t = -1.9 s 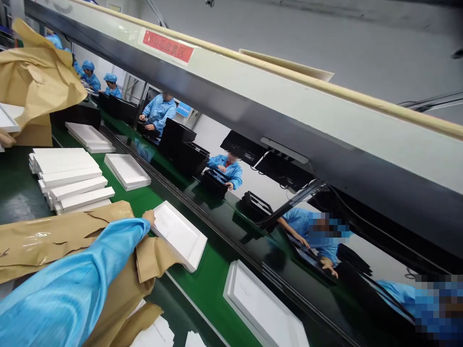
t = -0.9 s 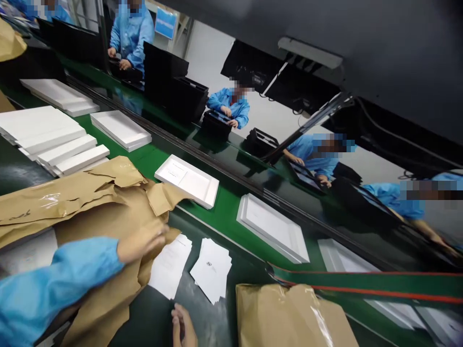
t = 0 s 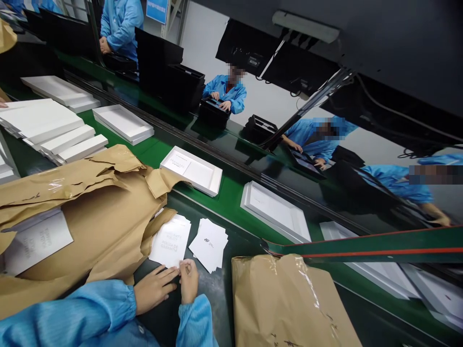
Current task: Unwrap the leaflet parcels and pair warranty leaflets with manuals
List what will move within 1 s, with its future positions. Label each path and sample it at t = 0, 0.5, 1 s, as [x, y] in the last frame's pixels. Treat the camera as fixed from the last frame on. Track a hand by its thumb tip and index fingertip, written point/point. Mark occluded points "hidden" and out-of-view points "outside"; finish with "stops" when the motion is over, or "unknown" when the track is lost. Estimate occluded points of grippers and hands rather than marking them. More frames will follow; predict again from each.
white warranty leaflet: [170, 243] [174, 260] [167, 262]
left hand: [166, 296]/[177, 291] [166, 260]/[169, 249] [157, 264]/[161, 255]
right hand: [183, 261]/[182, 263] [187, 281]/[184, 279] [210, 268]/[208, 262]

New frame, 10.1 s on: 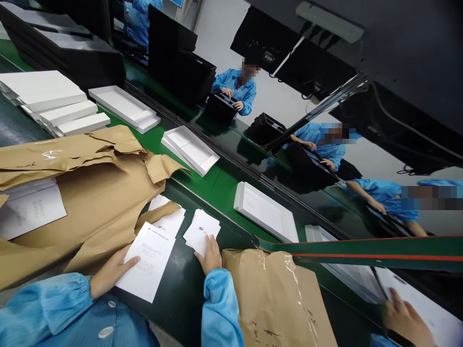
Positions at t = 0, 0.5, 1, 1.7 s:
white warranty leaflet: [146, 261] [145, 262] [150, 251] [145, 248]
white manual booklet: [202, 232] [192, 241] [178, 253] [175, 251]
left hand: [142, 254]/[145, 245] [142, 257]/[147, 249] [147, 249]/[150, 234] [150, 248]/[152, 236]

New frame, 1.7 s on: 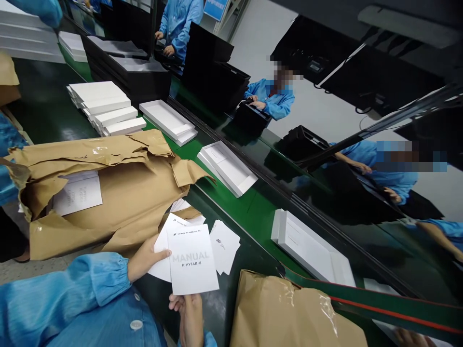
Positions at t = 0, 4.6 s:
torn brown paper parcel: [109, 193] [138, 192]
left hand: [173, 251]/[173, 239] [56, 186]/[50, 157]

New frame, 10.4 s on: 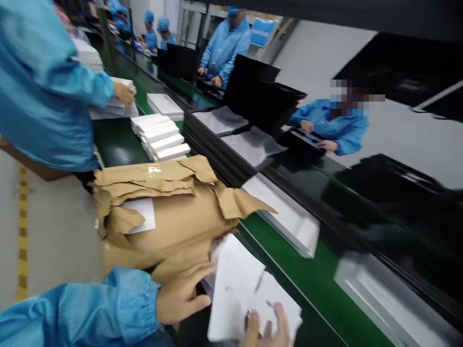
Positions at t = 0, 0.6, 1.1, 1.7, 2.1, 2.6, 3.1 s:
torn brown paper parcel: [170, 214] [154, 215] [155, 216] [155, 216] [164, 213] [162, 215] [160, 217]
stack of white manuals: hidden [227, 266] [230, 265] [238, 267] [229, 261] stops
left hand: [207, 290]/[211, 261] [145, 281]/[155, 274] [189, 310]/[189, 312] [220, 278]/[230, 252] [110, 223]/[106, 207] unknown

